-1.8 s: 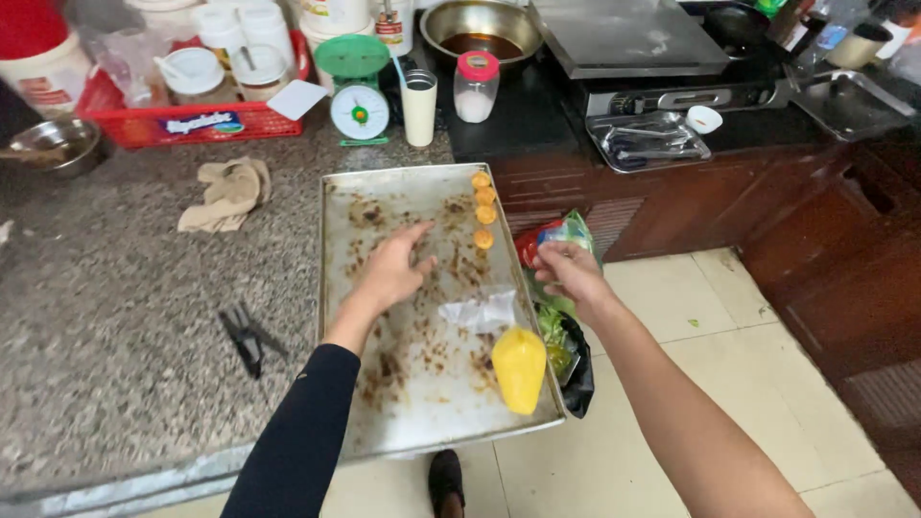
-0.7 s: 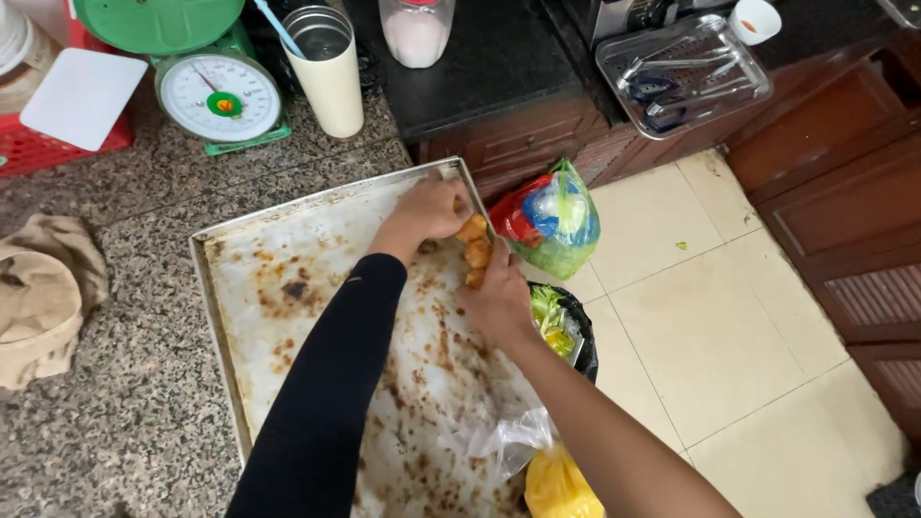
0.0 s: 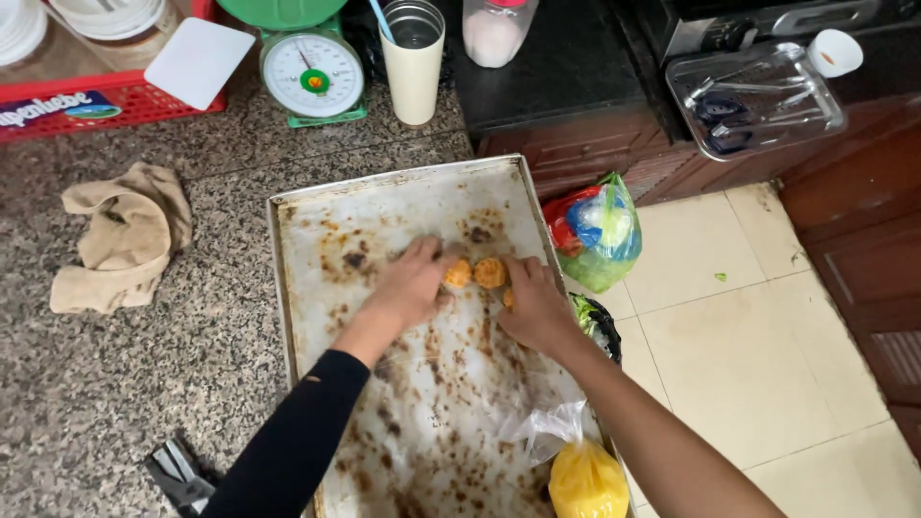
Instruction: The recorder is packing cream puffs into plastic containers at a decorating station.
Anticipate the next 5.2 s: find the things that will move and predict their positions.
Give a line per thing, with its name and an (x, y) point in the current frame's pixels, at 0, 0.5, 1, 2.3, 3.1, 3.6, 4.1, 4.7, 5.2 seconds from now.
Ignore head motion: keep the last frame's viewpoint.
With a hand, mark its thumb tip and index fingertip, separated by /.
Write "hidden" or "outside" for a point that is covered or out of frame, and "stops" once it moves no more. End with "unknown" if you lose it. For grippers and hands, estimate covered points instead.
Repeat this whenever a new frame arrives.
pair of cream puffs: (456, 273) (420, 297) outside hidden hidden hidden hidden hidden hidden
pair of cream puffs: (495, 278) (478, 287) (422, 517) hidden hidden hidden hidden hidden hidden
left hand: (445, 300)/(461, 249) (428, 316)/(426, 278) outside/(333, 501) unknown
right hand: (503, 314)/(507, 253) (471, 298)/(481, 267) (406, 511)/(395, 446) unknown

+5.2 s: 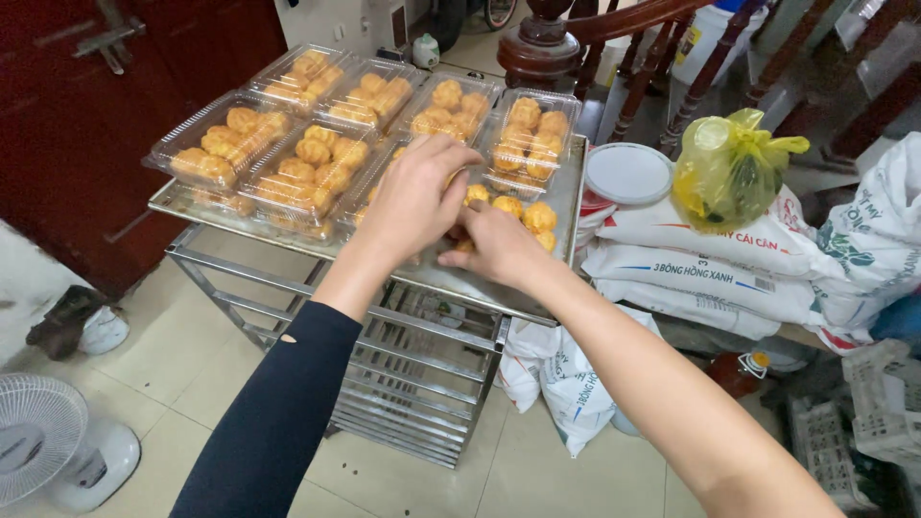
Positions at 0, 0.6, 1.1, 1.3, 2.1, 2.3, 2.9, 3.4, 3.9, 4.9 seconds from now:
pair of cream puffs: (476, 239) (452, 251) (452, 251) hidden hidden hidden hidden hidden hidden hidden
left hand: (461, 176)/(472, 161) (451, 198)/(461, 179) (837, 491)/(889, 400) outside unknown
right hand: (444, 262)/(457, 232) (454, 263)/(462, 229) (808, 360)/(737, 330) outside unknown

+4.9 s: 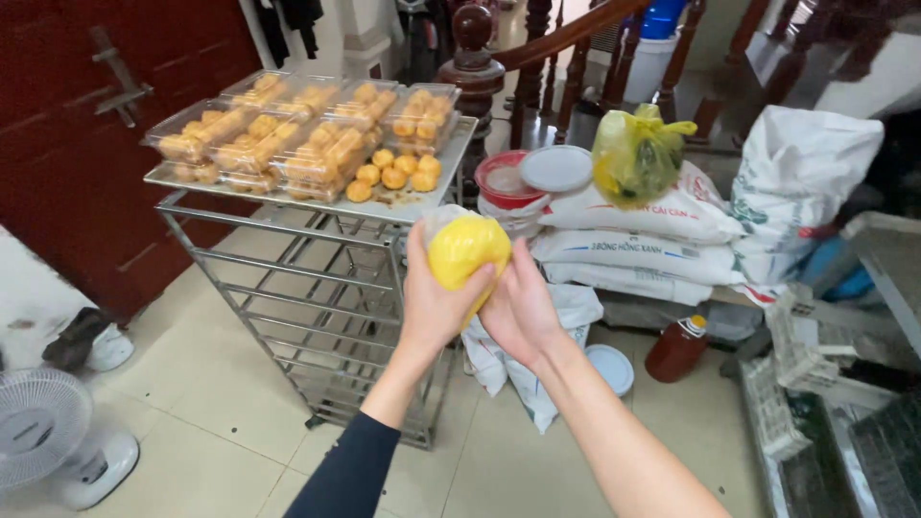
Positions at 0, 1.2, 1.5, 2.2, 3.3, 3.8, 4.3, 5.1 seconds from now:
golden cream puff: (358, 191) (358, 191) (358, 191) (358, 191) (355, 195) (367, 186) (425, 143) (472, 152)
piping bag of yellow custard: (468, 253) (390, 191) (391, 193) (401, 204) (410, 204) stops
left hand: (489, 270)/(421, 218) (377, 207)/(388, 175) (371, 213)/(375, 167) (330, 221)/(326, 193) (275, 213)/(282, 205) (272, 209)/(282, 202) (272, 184)/(278, 176) (375, 144)/(378, 135)
right hand: (524, 239)/(465, 238) (404, 185)/(414, 172) (426, 176)/(429, 170) (424, 198)/(431, 209) (329, 197)/(346, 173) (337, 187)/(352, 170) (387, 142)/(409, 128) (451, 152)/(459, 142)

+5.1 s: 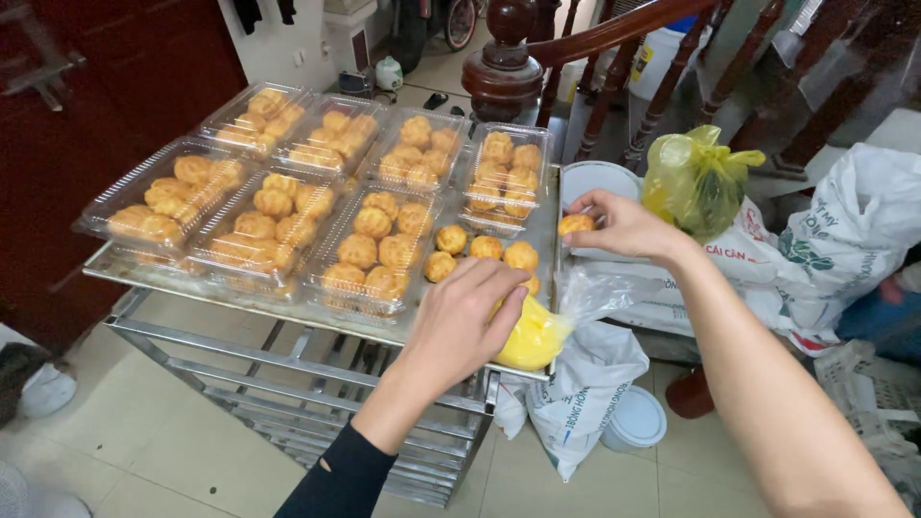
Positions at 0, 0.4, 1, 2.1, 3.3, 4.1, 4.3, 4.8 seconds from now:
golden cream puff: (576, 226) (574, 230) (556, 247) (265, 317) stops
wheeled metal rack with tray of boxed puffs: (317, 353) (317, 353) (317, 353) (317, 353) (306, 412) (235, 406) (219, 388) (236, 374)
left hand: (520, 293)/(524, 276) (548, 252)/(527, 240) (525, 263)/(504, 248) (372, 372)/(366, 367) (220, 467)/(177, 466) (146, 476)/(99, 490) (125, 459)/(78, 467) (143, 431)/(102, 428)
right hand: (568, 242)/(570, 220) (562, 249)/(563, 223) (539, 269)/(544, 232) (571, 225)/(579, 248) (391, 488)/(409, 435) (362, 390)/(361, 361) (337, 382)/(331, 348) (335, 390)/(330, 345)

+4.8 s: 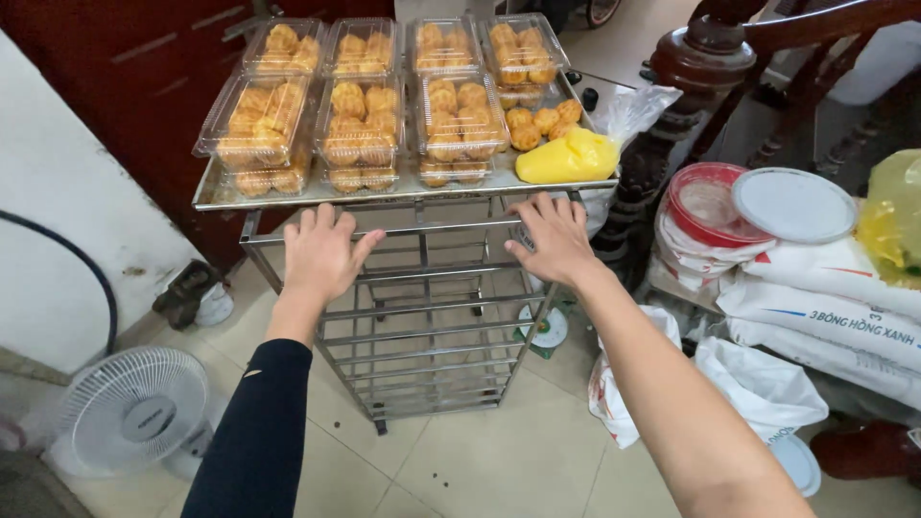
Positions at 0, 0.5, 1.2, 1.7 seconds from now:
left hand: (380, 237)/(349, 233) (377, 231)/(349, 224) (380, 234)/(348, 223) (371, 231)/(337, 217)

